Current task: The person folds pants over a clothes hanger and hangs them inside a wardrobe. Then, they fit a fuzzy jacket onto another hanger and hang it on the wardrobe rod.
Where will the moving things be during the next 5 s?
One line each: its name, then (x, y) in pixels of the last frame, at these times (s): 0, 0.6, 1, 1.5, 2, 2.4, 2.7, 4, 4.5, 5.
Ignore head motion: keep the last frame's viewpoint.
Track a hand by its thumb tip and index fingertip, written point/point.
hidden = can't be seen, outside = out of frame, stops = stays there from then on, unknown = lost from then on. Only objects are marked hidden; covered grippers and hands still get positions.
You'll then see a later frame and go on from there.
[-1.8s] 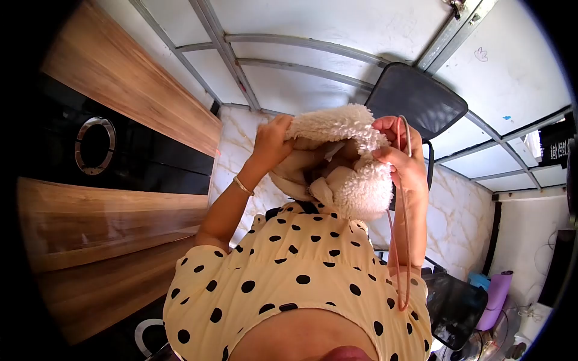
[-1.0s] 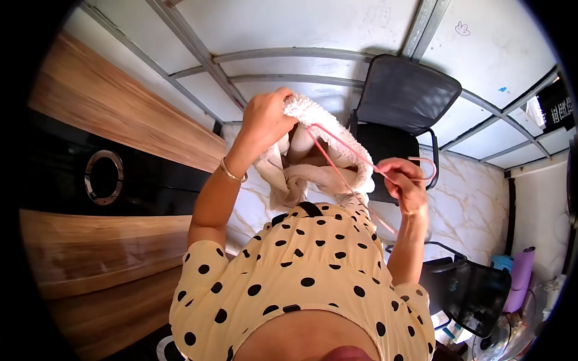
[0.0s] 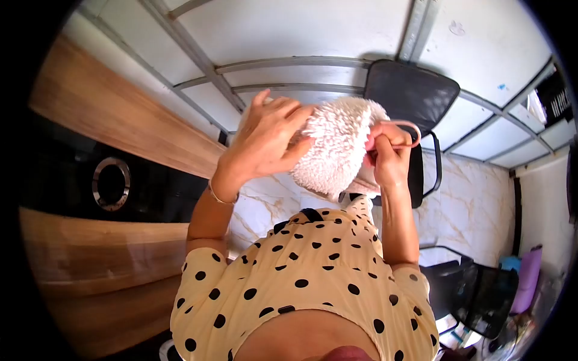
white fuzzy jacket: (332, 149) (315, 133) (304, 128) (324, 114) (336, 145) (331, 154) (342, 145) (320, 143) (305, 160) (268, 164)
pink clothes hanger: (375, 143) (336, 82) (294, 76) (301, 73) (332, 107) (321, 122) (349, 104) (387, 103) (345, 123) (252, 142)
left hand: (309, 142)/(307, 111) (283, 100)/(263, 106) (246, 109)/(223, 119) (256, 110)/(242, 117) (272, 135)/(257, 132) (267, 147)/(251, 134) (246, 146)/(236, 123) (267, 125)/(268, 94) (263, 125)/(263, 120) (236, 155)/(224, 132)
right hand: (373, 133)/(367, 145) (384, 131)/(405, 125) (391, 111)/(387, 104) (350, 142)/(372, 126) (366, 125)/(390, 86) (366, 129)/(370, 111) (399, 116)/(404, 95) (423, 120)/(417, 107) (385, 126)/(380, 115) (287, 134)/(276, 115)

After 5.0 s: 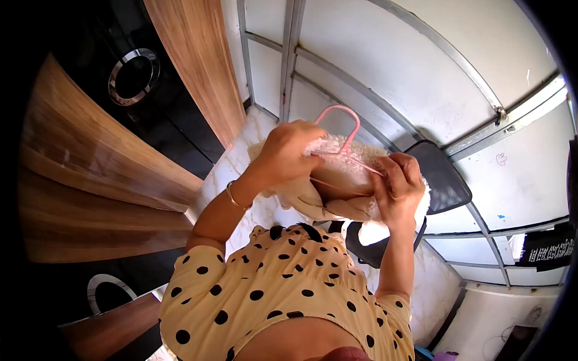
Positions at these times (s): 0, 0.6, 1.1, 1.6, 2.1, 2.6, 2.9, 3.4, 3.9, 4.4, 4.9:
white fuzzy jacket: (345, 185) (354, 191) (400, 212) (396, 234) (400, 245) (390, 248) (379, 240) (367, 214) (308, 182) (282, 211) (257, 327)
pink clothes hanger: (343, 158) (356, 163) (405, 176) (409, 199) (419, 207) (427, 230) (416, 225) (397, 200) (286, 154) (295, 190) (237, 333)
left hand: (317, 155)/(322, 129) (342, 161)/(340, 138) (386, 182)/(385, 170) (405, 194)/(410, 185) (419, 168)/(417, 169) (392, 201)/(405, 185) (391, 197)/(399, 178) (368, 173)/(378, 157) (320, 180)/(321, 172) (275, 202)/(258, 189) (252, 299)/(240, 298)
right hand: (375, 173)/(383, 157) (423, 177)/(427, 173) (430, 176)/(430, 167) (438, 174)/(430, 186) (448, 202)/(444, 213) (452, 198)/(446, 215) (449, 188)/(443, 201) (432, 173)/(427, 175) (321, 94)/(318, 115) (314, 152)/(327, 164) (223, 323)/(234, 322)

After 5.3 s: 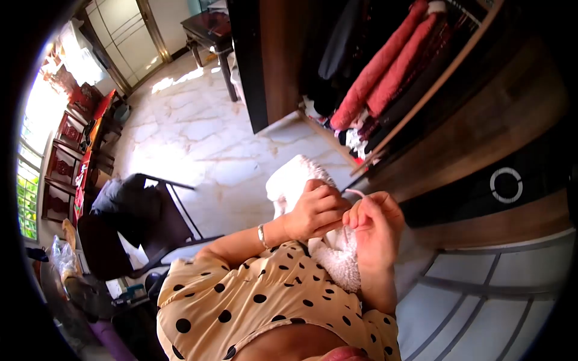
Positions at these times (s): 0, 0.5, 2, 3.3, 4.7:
white fuzzy jacket: (314, 226) (295, 126) (343, 57) outside (389, 26)
pink clothes hanger: (348, 209) (300, 109) (356, 45) outside outside
left hand: (341, 225)/(343, 215) (306, 103)/(309, 92) (391, 23)/(390, 27) (375, 13)/(380, 20) (372, 18)/(371, 18)
right hand: (367, 199)/(369, 205) (339, 148)/(337, 138) (336, 51)/(344, 50) outside (397, 18)/(402, 22)

